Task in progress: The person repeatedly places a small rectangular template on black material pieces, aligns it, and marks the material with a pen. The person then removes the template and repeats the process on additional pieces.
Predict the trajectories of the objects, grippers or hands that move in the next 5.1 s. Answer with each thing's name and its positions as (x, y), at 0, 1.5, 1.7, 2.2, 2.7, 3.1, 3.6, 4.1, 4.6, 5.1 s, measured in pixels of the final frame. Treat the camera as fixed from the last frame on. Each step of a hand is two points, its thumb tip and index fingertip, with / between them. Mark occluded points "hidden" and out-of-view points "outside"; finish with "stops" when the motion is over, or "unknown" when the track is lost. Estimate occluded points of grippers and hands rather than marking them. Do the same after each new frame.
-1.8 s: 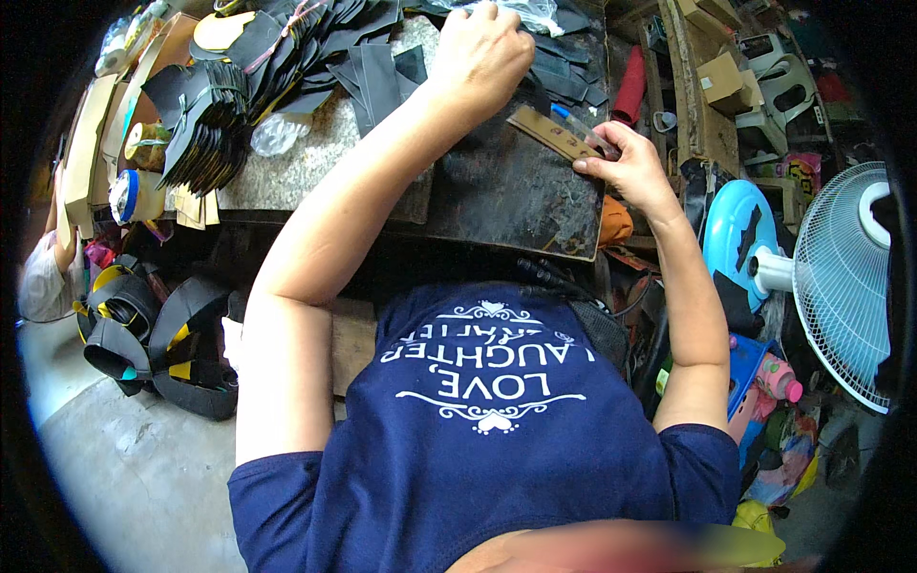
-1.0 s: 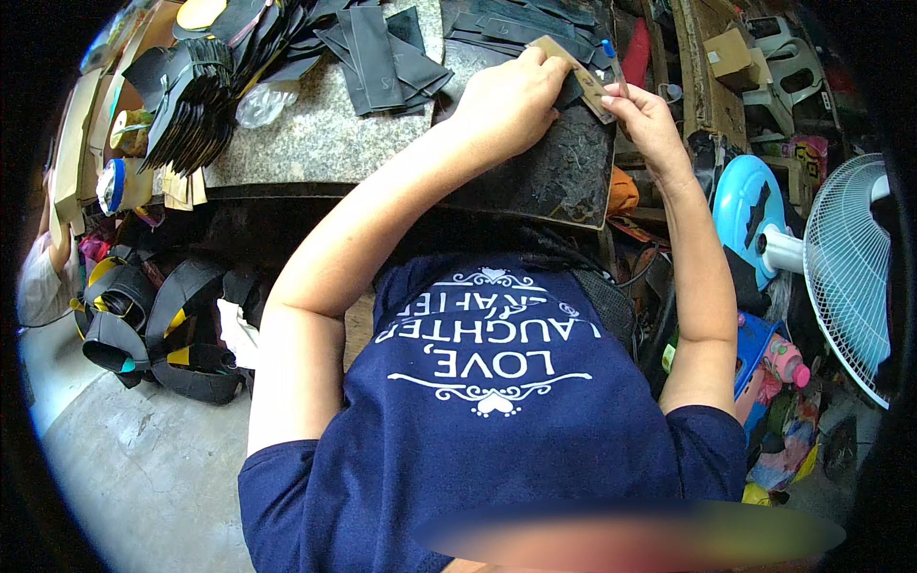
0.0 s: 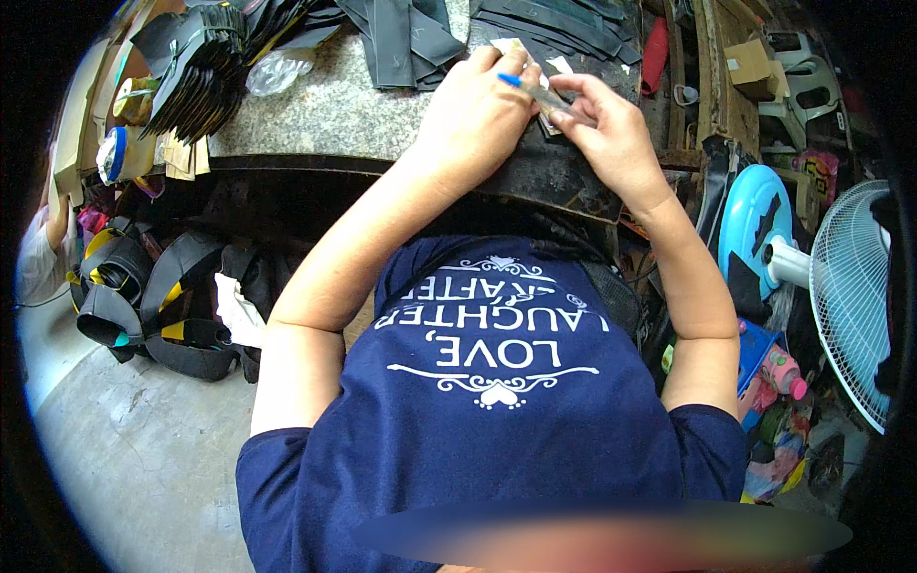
tan cardboard template: (527, 83) (550, 102) (551, 103) (550, 105) (552, 105) (546, 95) (548, 97) (574, 82) (563, 71) (569, 73)
clear pen with blue ends: (545, 97) (635, 94) (635, 94) (628, 98) (652, 98) (625, 109) (571, 162) (592, 74) (614, 66) (612, 67)
black material strip: (546, 132) hidden hidden hidden hidden hidden hidden (558, 123) (503, 46) outside
left hand: (528, 99)/(531, 70) (541, 105)/(534, 69) (538, 106)/(534, 70) (538, 112)/(531, 70) (540, 108)/(532, 73) (539, 110)/(530, 73) (542, 110)/(533, 69) (560, 76)/(560, 48) (539, 138)/(541, 120) outside
right hand: (559, 114)/(554, 85) (580, 99)/(583, 104) (583, 100)/(586, 104) (569, 110)/(572, 114) (587, 104)/(589, 105) (558, 118)/(563, 118) (560, 129)/(564, 121) (592, 101)/(603, 79) (602, 97)/(610, 85) (597, 104)/(611, 87)

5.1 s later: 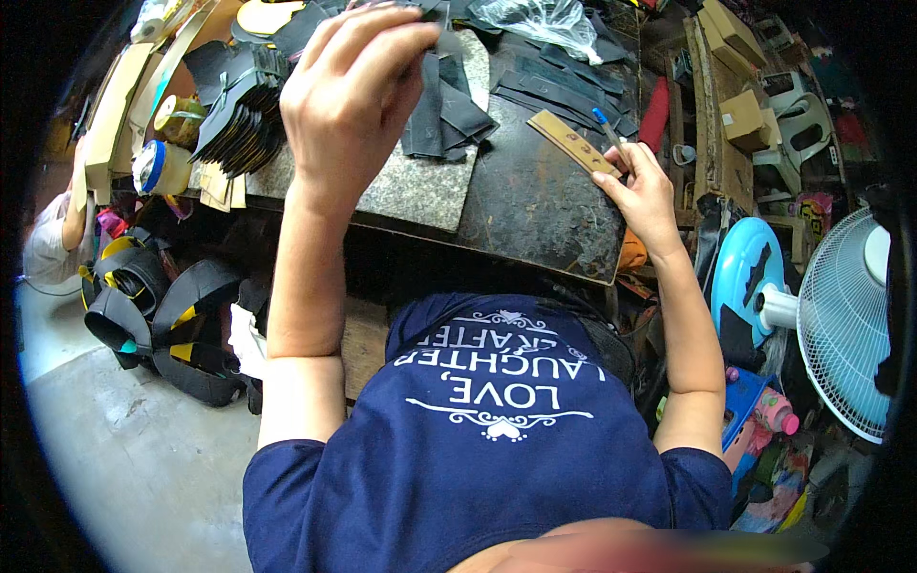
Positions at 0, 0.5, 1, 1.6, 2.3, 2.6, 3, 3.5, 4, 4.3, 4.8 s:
tan cardboard template: (573, 145) (580, 153) (574, 149) (577, 145) (558, 136) (546, 157) (548, 165) (551, 170) (548, 170) stops
clear pen with blue ends: (612, 138) (616, 142) (616, 147) (605, 147) (582, 128) (560, 141) (637, 150) (633, 155) (597, 179) (589, 189) (604, 186)
black material strip: hidden hidden (566, 59) (540, 47) (546, 170) (557, 195) hidden hidden hidden hidden hidden
left hand: (416, 60)/(432, 38) (548, 104)/(562, 93) (561, 66)/(552, 50) (538, 97)/(540, 86) (519, 154)/(526, 135) (542, 171)/(531, 130) (540, 179)/(528, 133) (539, 189)/(528, 137) (542, 182)/(530, 135) stops
right hand: (597, 174)/(610, 156) (600, 173)/(612, 158) (600, 173)/(612, 156) (603, 175)/(608, 162) (589, 166)/(581, 139) (575, 166)/(567, 155) (612, 150)/(601, 149) (602, 158)/(598, 157) (572, 172)/(573, 164) (565, 185)/(568, 177) (562, 188)/(560, 182)

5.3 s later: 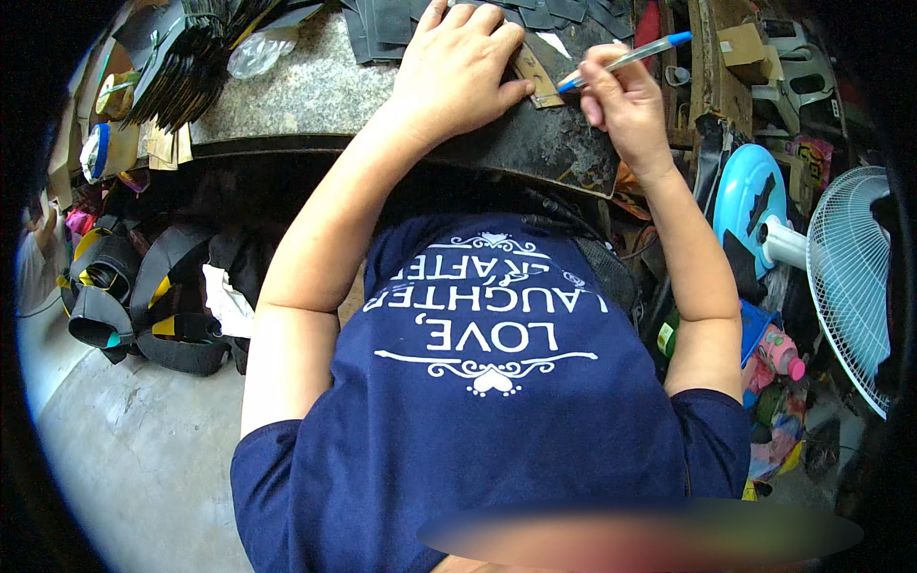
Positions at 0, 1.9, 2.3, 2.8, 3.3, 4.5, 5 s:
tan cardboard template: (533, 72) (536, 44) (537, 42) (529, 32) (532, 34) outside outside
clear pen with blue ends: (625, 60) (619, 72) (635, 52) (573, 59) (582, 49) outside outside
black material strip: hidden (542, 95) (547, 91) (487, 45) (412, 2) (407, 17) (407, 17)
black material strip: hidden hidden hidden hidden hidden (524, 13) (527, 92)
left hand: (524, 83)/(508, 32) (516, 86)/(529, 51) (522, 83)/(529, 52) (547, 90)/(551, 73) (401, 43)/(399, 24) (508, 62)/(514, 56) (528, 50)/(551, 32)
right hand: (575, 72)/(572, 69) (546, 82)/(560, 79) (582, 56)/(581, 48) (577, 69)/(583, 54) (573, 67)/(573, 56) (565, 4)/outside (595, 9)/(592, 4)

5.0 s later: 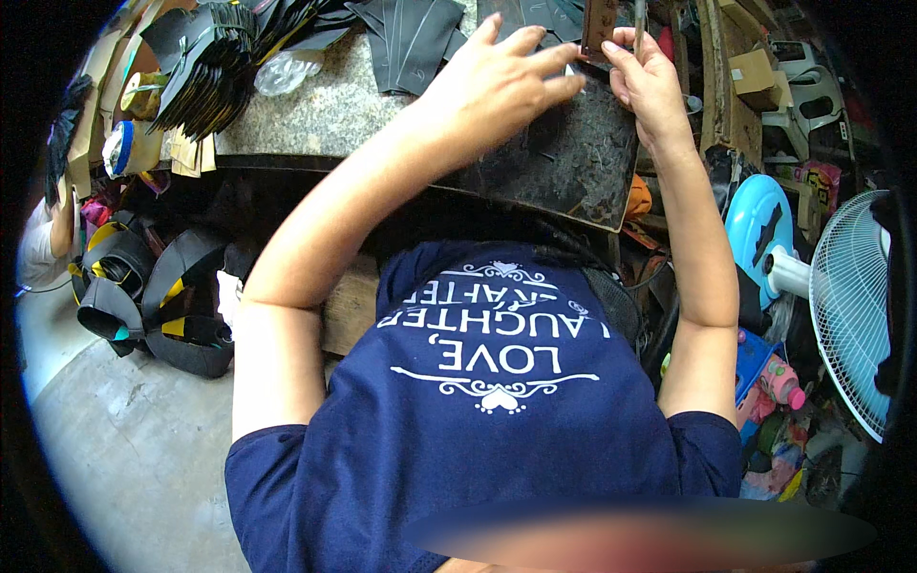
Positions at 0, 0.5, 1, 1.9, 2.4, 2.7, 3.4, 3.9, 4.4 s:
tan cardboard template: (598, 24) (618, 28) (600, 55) (521, 83) (521, 91) (519, 87) (521, 87) (524, 93) (527, 94)
clear pen with blue ends: (639, 23) (670, 27) (632, 44) (545, 59) (628, 87) (563, 127) (598, 124) (596, 125) (619, 69)
black material strip: (542, 126) (534, 97) (546, 62) (536, 134) hidden hidden hidden hidden hidden
left hand: (543, 85)/(566, 67) (509, 45)/(506, 32) (512, 45)/(520, 30) (512, 108)/(509, 67) (518, 118)/(502, 76) (517, 116)/(500, 76) (514, 110)/(505, 65) stops
right hand: (610, 43)/(607, 37) (620, 59)/(613, 50) (615, 79)/(607, 71) (562, 91)/(547, 89) (576, 92)/(576, 94) (540, 113)/(553, 111) (537, 119)/(541, 119) (547, 115)/(556, 116) (588, 78)/(571, 73)

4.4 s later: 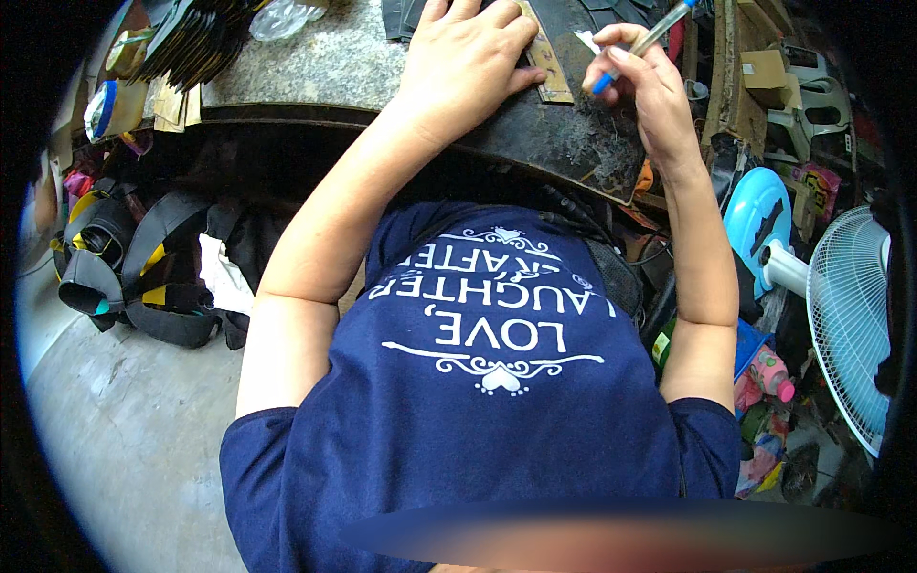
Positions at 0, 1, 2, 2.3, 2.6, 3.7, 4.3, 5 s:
tan cardboard template: (545, 56) (565, 33) (568, 43) (646, 18) (670, 23) (566, 46) (574, 54) (566, 47)
clear pen with blue ends: (645, 43) (590, 33) (611, 41) (712, 36) (740, 51) (572, 40) (668, 58) (610, 95)
left hand: (534, 66)/(521, 27) (552, 95)/(545, 91) (530, 82)/(533, 64) (551, 91)/(565, 78) (547, 59)/(558, 50) (538, 48)/(545, 19) (571, 64)/(550, 13) (565, 60)/(546, 8)
right hand: (613, 47)/(594, 40) (595, 56)/(602, 45) (606, 56)/(607, 50) (669, 44)/(660, 35) (692, 50)/(682, 35) (581, 68)/(573, 41) (617, 48)/(623, 51) (591, 65)/(601, 65)

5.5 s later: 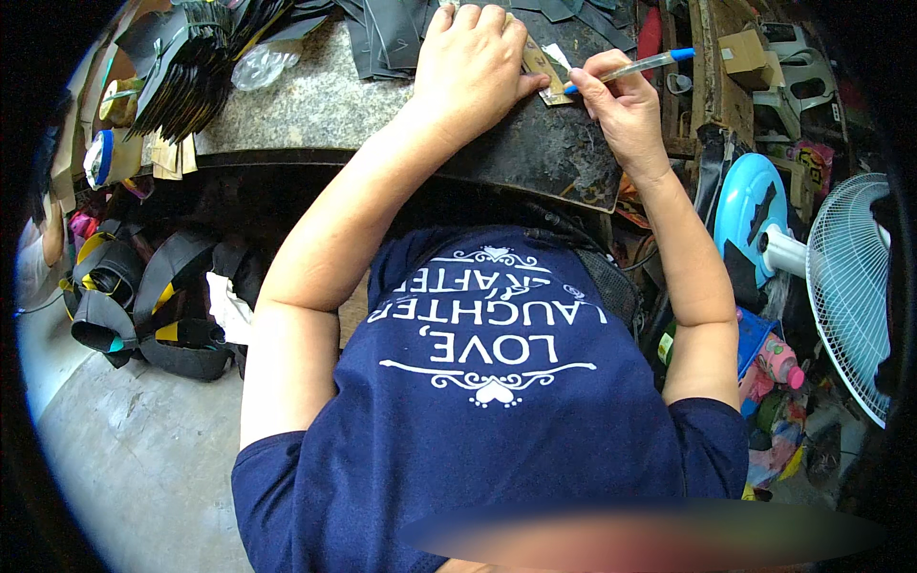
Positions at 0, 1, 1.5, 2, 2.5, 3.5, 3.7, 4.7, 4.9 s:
tan cardboard template: (542, 69) (545, 64) (558, 51) (576, 44) (591, 36) (570, 25) (518, 46) stops
clear pen with blue ends: (629, 69) (557, 54) (589, 49) (628, 50) (640, 45) (628, 36) (533, 39) (622, 46) (565, 79)
black material strip: outside outside outside outside outside (519, 45) hidden hidden hidden
left hand: (538, 77)/(511, 23) (522, 52)/(513, 5) (525, 55)/(503, 17) (462, 22)/outside (439, 35)/(434, 15) (502, 68)/(501, 39) (503, 46)/(507, 11) (517, 70)/(502, 18) (514, 62)/(500, 19)
right hand: (573, 74)/(582, 74) (569, 70)/(580, 56) (586, 69)/(598, 60) (603, 64)/(614, 65) (611, 57)/(613, 46) (591, 54)/(585, 27) (531, 59)/(528, 38) (573, 48)/(577, 50) (530, 62)/(546, 61)

